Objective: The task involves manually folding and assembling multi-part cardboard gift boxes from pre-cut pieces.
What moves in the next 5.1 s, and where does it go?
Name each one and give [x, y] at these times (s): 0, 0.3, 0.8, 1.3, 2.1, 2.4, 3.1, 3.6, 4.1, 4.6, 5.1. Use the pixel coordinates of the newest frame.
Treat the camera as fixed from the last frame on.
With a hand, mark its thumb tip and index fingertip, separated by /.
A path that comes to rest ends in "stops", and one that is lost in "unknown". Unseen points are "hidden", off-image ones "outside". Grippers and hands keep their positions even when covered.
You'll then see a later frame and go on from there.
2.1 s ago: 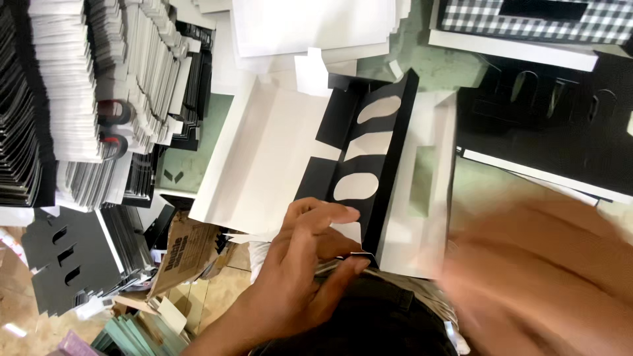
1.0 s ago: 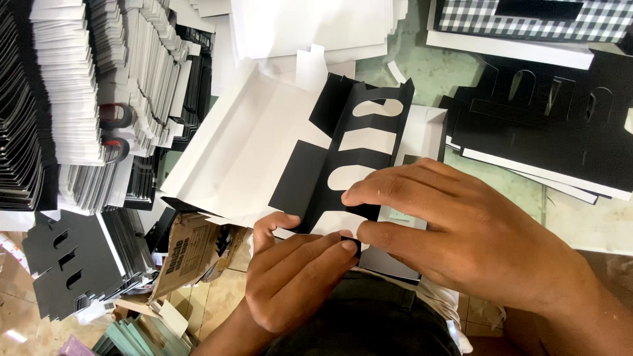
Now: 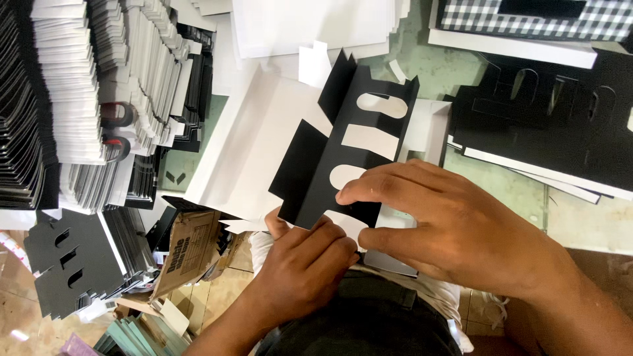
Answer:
folded gingham gift box: [315, 163] [312, 160] [321, 160] [315, 161] [305, 177] [306, 175] [318, 181] [317, 182] [329, 183] [332, 181] [350, 178]
black slotted cardboard insert: [351, 150] [352, 153] [347, 161] [344, 163] [338, 106] [332, 102] [362, 43] [365, 42] [367, 41] [369, 46] [364, 90]
left hand: [350, 250]/[350, 251] [358, 249]/[334, 266] [364, 266]/[351, 236] [201, 214]/[182, 186] [295, 256]/[282, 217] [308, 264]/[289, 228] [309, 276]/[289, 235] [306, 277]/[289, 234] [312, 282]/[294, 234] [319, 279]/[301, 233] [272, 230]/[227, 179]
right hand: [362, 240]/[346, 204] [364, 245]/[360, 240] [452, 194]/[452, 161] [398, 227]/[412, 220] [367, 241]/[379, 135] [390, 177]/[389, 147] outside outside outside [486, 4]/outside [466, 58]/[475, 61]

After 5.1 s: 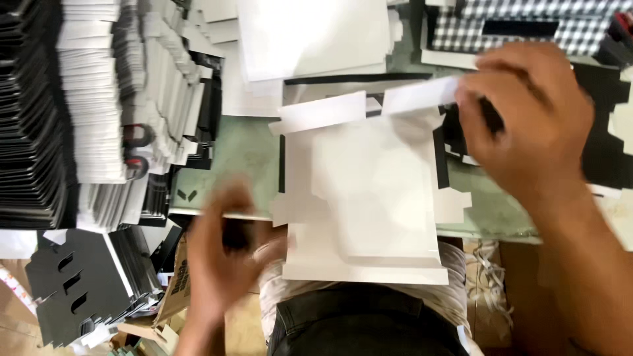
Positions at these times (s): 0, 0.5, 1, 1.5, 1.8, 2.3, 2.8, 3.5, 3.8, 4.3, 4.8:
folded gingham gift box: [361, 188] [369, 197] [366, 198] [369, 199] [363, 207] [354, 204] [355, 217] [356, 256] stops
black slotted cardboard insert: [371, 107] [374, 130] [371, 130] [371, 131] [358, 157] [347, 153] [346, 174] [351, 214] [352, 219] [355, 224] [355, 224]
left hand: [290, 241]/[247, 193] [311, 138]/[318, 114] [316, 137]/[322, 128] [313, 138]/[318, 127] [267, 180]/[310, 135] [218, 140]/[269, 145] [281, 149]/[254, 116] [294, 201]/[286, 160] [294, 197]/[289, 169] [298, 207]/[294, 182] [298, 213]/[297, 187]
right hand: [462, 77]/[470, 79] [378, 174]/[379, 162] [359, 164]/[369, 171] [374, 171]/[383, 179] [471, 304]/[435, 270] [433, 95]/[432, 83] [400, 132]/[416, 96] [416, 187]/[417, 149] [417, 199]/[421, 160] [418, 201]/[420, 176] [416, 213]/[422, 182]

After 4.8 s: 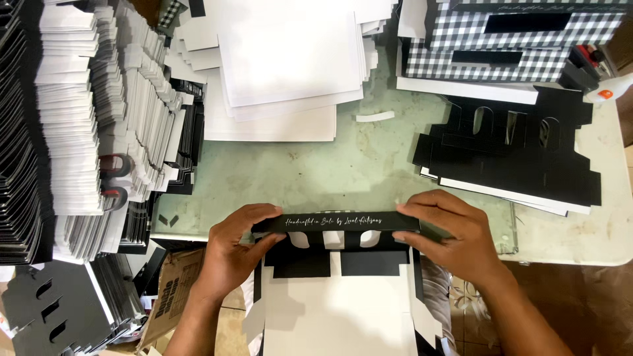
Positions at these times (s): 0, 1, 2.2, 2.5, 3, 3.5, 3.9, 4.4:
folded gingham gift box: [338, 282] [340, 290] [353, 293] [349, 281] [507, 305] outside outside outside
black slotted cardboard insert: [335, 249] [337, 257] [357, 266] [359, 251] hidden hidden hidden hidden
left hand: [280, 238]/[278, 213] [294, 254]/[289, 216] [290, 268]/[284, 223] [289, 254]/[283, 204] [164, 264]/[167, 185] [272, 184]/[267, 169] stops
right hand: [395, 237]/[399, 208] [390, 243]/[390, 216] [403, 243]/[386, 231] [434, 243]/[419, 185] [614, 313]/[599, 208] outside outside outside

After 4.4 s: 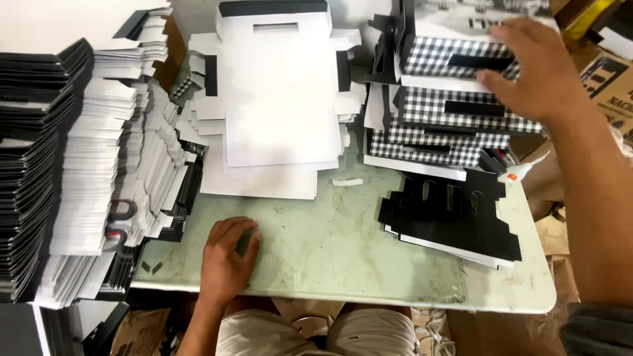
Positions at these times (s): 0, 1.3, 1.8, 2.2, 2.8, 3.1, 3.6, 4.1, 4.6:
folded gingham gift box: [475, 38] [467, 70] stops
flat gift box blank: [279, 87] [278, 71] [278, 84] [280, 164] [295, 225] [297, 216] [301, 202] [302, 211] [289, 231]
left hand: [257, 235]/[256, 226] [243, 134]/[253, 120] [106, 137]/outside [55, 131]/[31, 45] [269, 324]/[284, 278] [282, 313]/[285, 279] [269, 266]/[208, 208] [224, 260]/[200, 237] [213, 281]/[206, 272]
right hand: [482, 74]/[491, 28] [381, 245]/[379, 240] [379, 234]/[450, 207] [424, 231]/[409, 194] [353, 292]/[397, 249] [346, 307]/[336, 267] [342, 257]/[365, 208] [390, 273]/[387, 247] [368, 263]/[370, 244]

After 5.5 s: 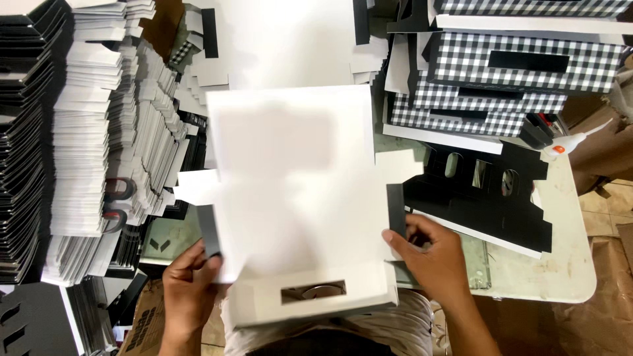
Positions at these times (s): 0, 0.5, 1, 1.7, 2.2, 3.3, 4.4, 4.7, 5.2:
flat gift box blank: [299, 203] [315, 197] [314, 197] [315, 197] [317, 200] [338, 237] [330, 262] [335, 267] [337, 268]
left hand: [216, 263]/[206, 236] [270, 238]/[253, 215] [279, 212]/[277, 206] [294, 227]/[287, 181] [277, 228]/[272, 169] [330, 318]/[350, 270] [340, 311]/[338, 276] [333, 294]/[341, 245] [312, 259]/[289, 207]
right hand: [387, 234]/[391, 232] [344, 238]/[373, 202] [349, 244]/[369, 204] [335, 239]/[359, 174] [355, 203]/[370, 154] [317, 173]/[321, 131] [343, 274]/[336, 239] [331, 291]/[333, 245] [350, 275]/[369, 204]

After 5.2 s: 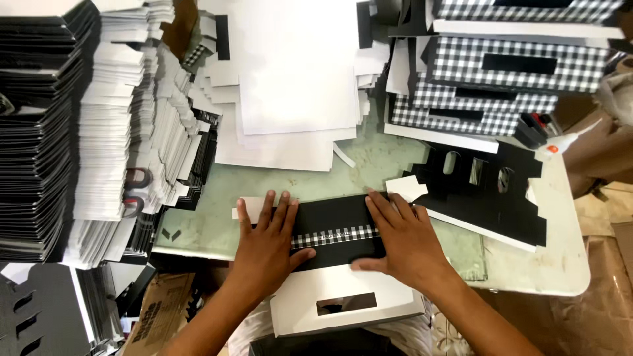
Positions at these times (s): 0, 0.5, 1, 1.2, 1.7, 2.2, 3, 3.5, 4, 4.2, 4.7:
flat gift box blank: [338, 259] [339, 262] [336, 261] [336, 267] [325, 277] [341, 267] [321, 266] [317, 266] [316, 275] stops
left hand: [315, 250]/[295, 200] [295, 190]/[298, 181] [288, 189]/[299, 183] [296, 217]/[307, 190] [310, 263]/[298, 204] [284, 203]/[293, 196] [286, 187]/[294, 179] [268, 187]/[276, 185] [263, 199]/[276, 196] [270, 214]/[278, 203] [301, 231]/[297, 218]
right hand: [351, 266]/[371, 199] [372, 193]/[363, 179] [369, 186]/[360, 177] [366, 209]/[356, 191] [358, 239]/[360, 206] [355, 198]/[366, 174] [350, 183]/[338, 176] [362, 184]/[353, 176] [364, 196]/[361, 195] [364, 214]/[360, 209] [319, 234]/[326, 204]

